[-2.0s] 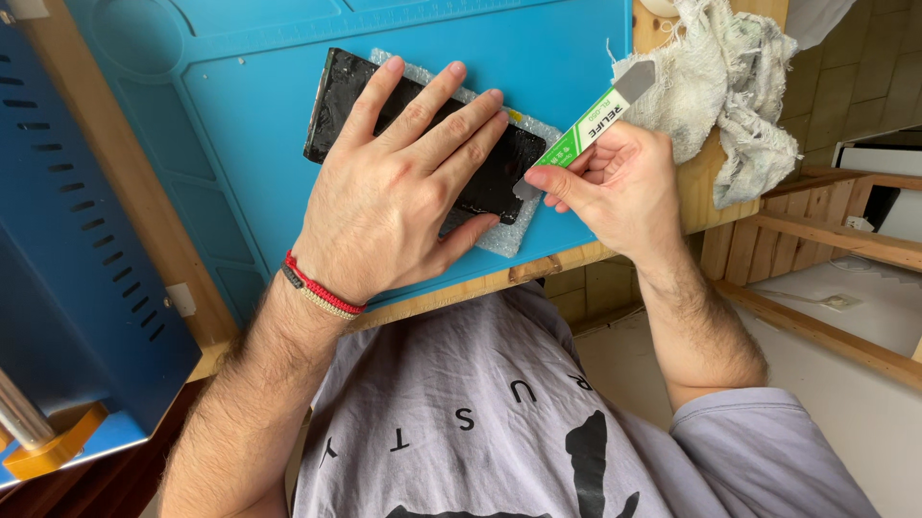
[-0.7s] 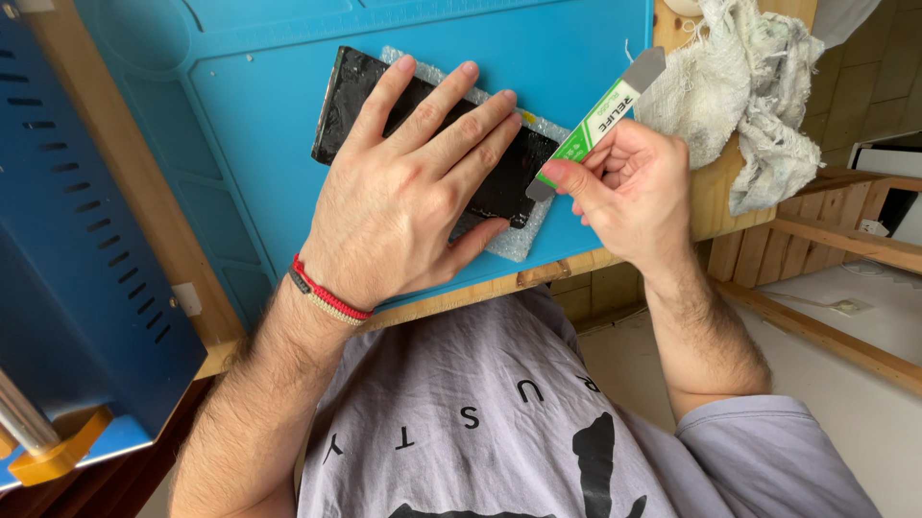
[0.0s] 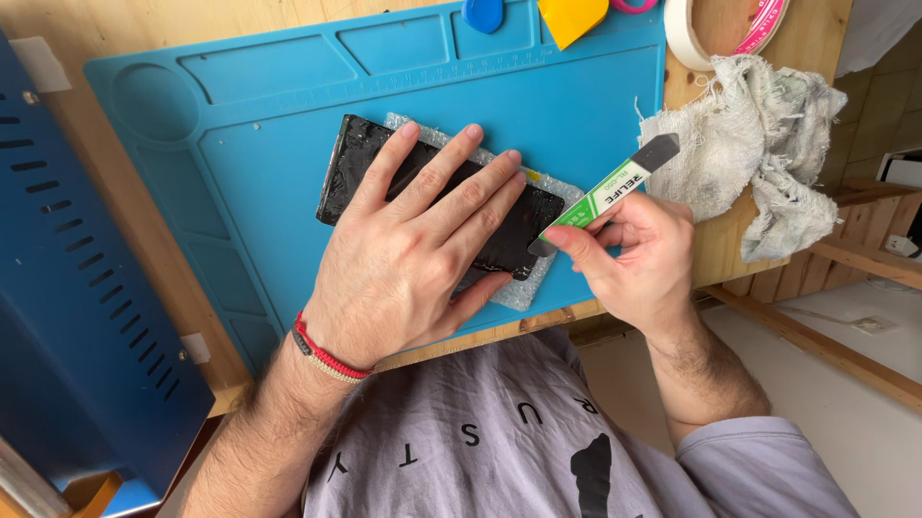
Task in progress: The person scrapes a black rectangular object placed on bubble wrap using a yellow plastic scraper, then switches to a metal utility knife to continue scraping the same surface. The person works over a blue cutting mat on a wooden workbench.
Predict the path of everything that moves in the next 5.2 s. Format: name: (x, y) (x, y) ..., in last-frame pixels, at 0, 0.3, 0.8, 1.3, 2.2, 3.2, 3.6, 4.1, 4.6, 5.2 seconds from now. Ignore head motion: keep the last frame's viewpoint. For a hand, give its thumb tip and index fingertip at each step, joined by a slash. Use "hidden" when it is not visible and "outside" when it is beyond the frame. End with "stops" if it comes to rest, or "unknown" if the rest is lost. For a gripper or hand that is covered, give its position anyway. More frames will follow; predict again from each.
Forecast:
black phone screen panel: (439, 197) (440, 196) (441, 198) (439, 197) (438, 198) (415, 242) (411, 241) stops
metal pry blade with green and white label: (605, 194) (592, 214) (588, 217) (610, 205) (596, 207) (652, 252) (567, 303) (551, 296) (544, 299) (531, 292)
bubble wrap pad: (464, 210) (464, 210) (464, 210) (464, 210) (464, 210) (442, 238) stops
left hand: (517, 274)/(524, 172) (516, 270)/(522, 174) (516, 271)/(524, 172) (517, 277)/(522, 174) (516, 278)/(521, 174) (527, 276)/(473, 176) (487, 270)/(494, 248) (479, 267)/(491, 249) stops
right hand: (546, 232)/(587, 238) (536, 247)/(587, 257) (534, 252)/(578, 260) (550, 234)/(584, 242) (537, 243)/(572, 245) (582, 252)/(599, 226) (531, 254)/(542, 250) (540, 254)/(527, 245) (539, 260)/(523, 249) (531, 255)/(515, 237)

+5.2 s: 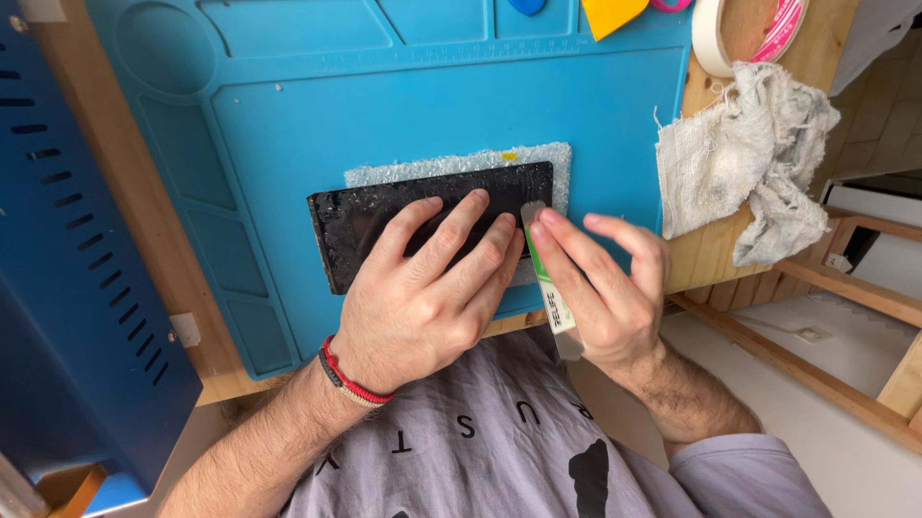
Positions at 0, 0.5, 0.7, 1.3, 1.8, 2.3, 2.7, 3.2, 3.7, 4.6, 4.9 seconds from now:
metal pry blade with green and white label: (550, 282) (548, 291) (551, 292) (554, 289) (555, 262) (566, 283) (563, 286) (561, 277) (565, 277) (566, 280) (561, 270)
right hand: (552, 245)/(536, 226) (549, 254)/(531, 235) (550, 250)/(533, 237) (550, 246)/(535, 234) (558, 221)/(540, 205) (558, 239)/(546, 229) (560, 241)/(542, 230) (555, 231)/(543, 221) (556, 229)/(544, 221) (558, 225)/(544, 218) (558, 228)/(540, 210)

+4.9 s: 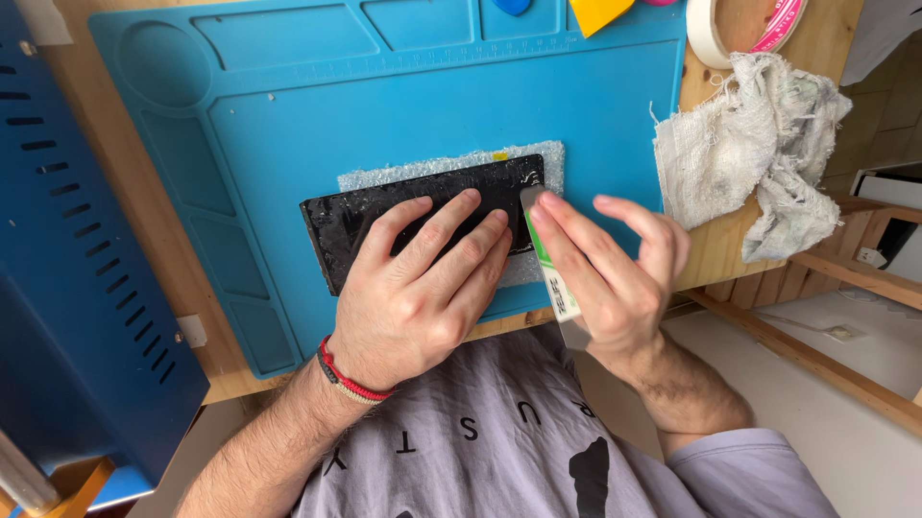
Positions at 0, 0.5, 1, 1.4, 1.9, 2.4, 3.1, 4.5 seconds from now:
metal pry blade with green and white label: (553, 269) (557, 265) (559, 261) (557, 250) (553, 254) (547, 245) (557, 275) (536, 252)
right hand: (550, 227)/(532, 210) (554, 220)/(536, 208) (549, 212)/(537, 200) (548, 198)/(535, 189) (547, 208)/(530, 193) (545, 203)/(525, 187) (545, 226)/(532, 216) (539, 209)/(512, 191)

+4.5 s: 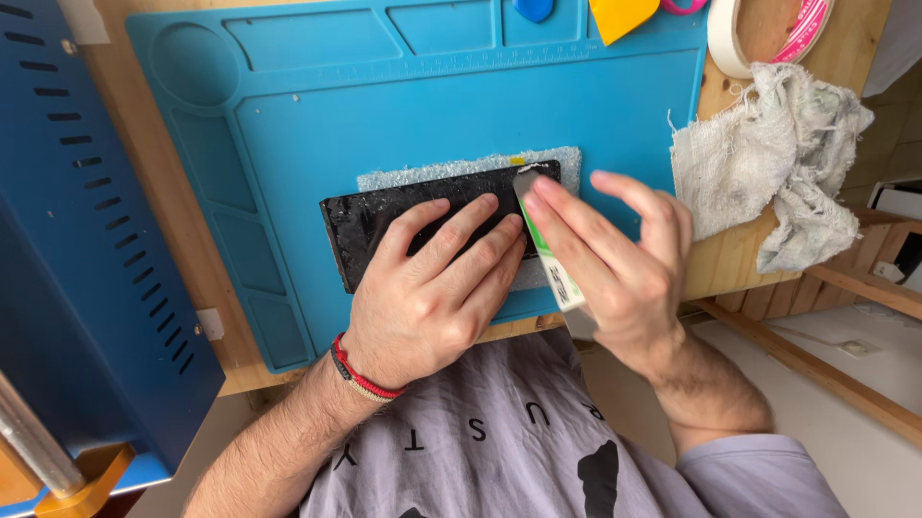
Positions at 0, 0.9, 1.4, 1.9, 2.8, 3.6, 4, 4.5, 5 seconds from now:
metal pry blade with green and white label: (553, 256) (552, 267) (549, 268) (529, 270) (520, 273) (507, 279) (494, 262) (487, 271) (467, 269)
left hand: (509, 254)/(523, 241) (508, 254)/(519, 240) (509, 255)/(509, 249) (494, 260)/(501, 255) (501, 294)/(486, 279) (475, 282)/(460, 295) (469, 285)/(458, 299) (457, 291)/(440, 301) (443, 293)/(433, 302)
right hand: (557, 213)/(530, 195) (555, 218)/(528, 208) (549, 216)/(522, 206) (529, 224)/(506, 206) (524, 234)/(497, 209) (503, 230)/(483, 219) (507, 233)/(471, 198) (505, 244)/(466, 210) (483, 236)/(445, 205)

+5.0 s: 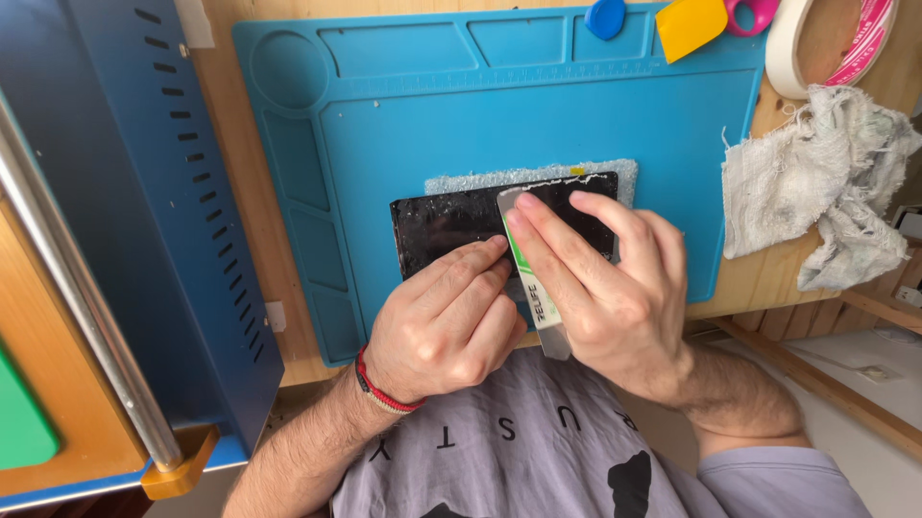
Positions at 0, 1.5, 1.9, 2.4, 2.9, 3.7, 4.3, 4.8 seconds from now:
black phone screen panel: (506, 229) (503, 230) (500, 230) (495, 232) (500, 235) (531, 245) (630, 259) (591, 232)
metal pry blade with green and white label: (532, 275) (515, 275) (519, 292) (512, 292) (536, 317) (664, 333) (877, 428) (638, 332)
left hand: (511, 296)/(495, 305) (494, 302)/(479, 307) (490, 300)/(475, 305) (484, 299)/(468, 308) (467, 274)/(434, 197) (510, 292)/(483, 210) (609, 297)/(611, 200) (536, 274)/(515, 171)
right hand: (551, 244)/(512, 213) (539, 257)/(499, 216) (547, 276)/(500, 233) (541, 273)/(494, 230) (539, 278)/(515, 255) (633, 288)/(625, 262) (862, 404)/(877, 391) (607, 285)/(599, 276)

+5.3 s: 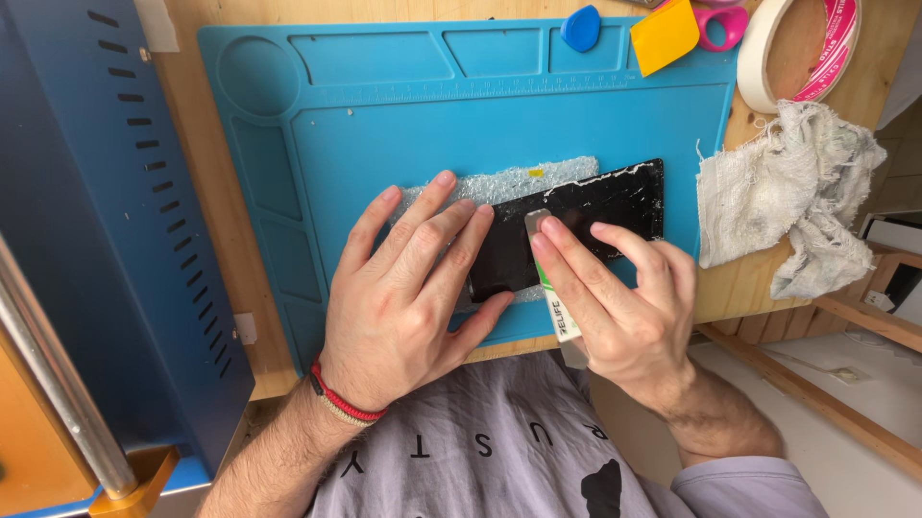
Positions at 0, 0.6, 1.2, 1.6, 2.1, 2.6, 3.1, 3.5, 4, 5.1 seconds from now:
metal pry blade with green and white label: (555, 289) (564, 297) (546, 282) (540, 301) (543, 299) (531, 295) (525, 306) (515, 288) stops
left hand: (511, 287)/(489, 213) (510, 285)/(487, 211) (507, 286)/(486, 214) (508, 284)/(486, 213) (508, 287)/(485, 217) (509, 296)/(453, 200) (491, 291)/(414, 192) stops
right hand: (578, 280)/(540, 238) (573, 268)/(543, 233) (558, 262)/(530, 234) (564, 291)/(525, 245) (519, 312)/(525, 240) (505, 310)/(513, 240) (503, 311)/(504, 245) (516, 298)/(497, 234) (501, 296)/(496, 229) (492, 301)/(493, 236)

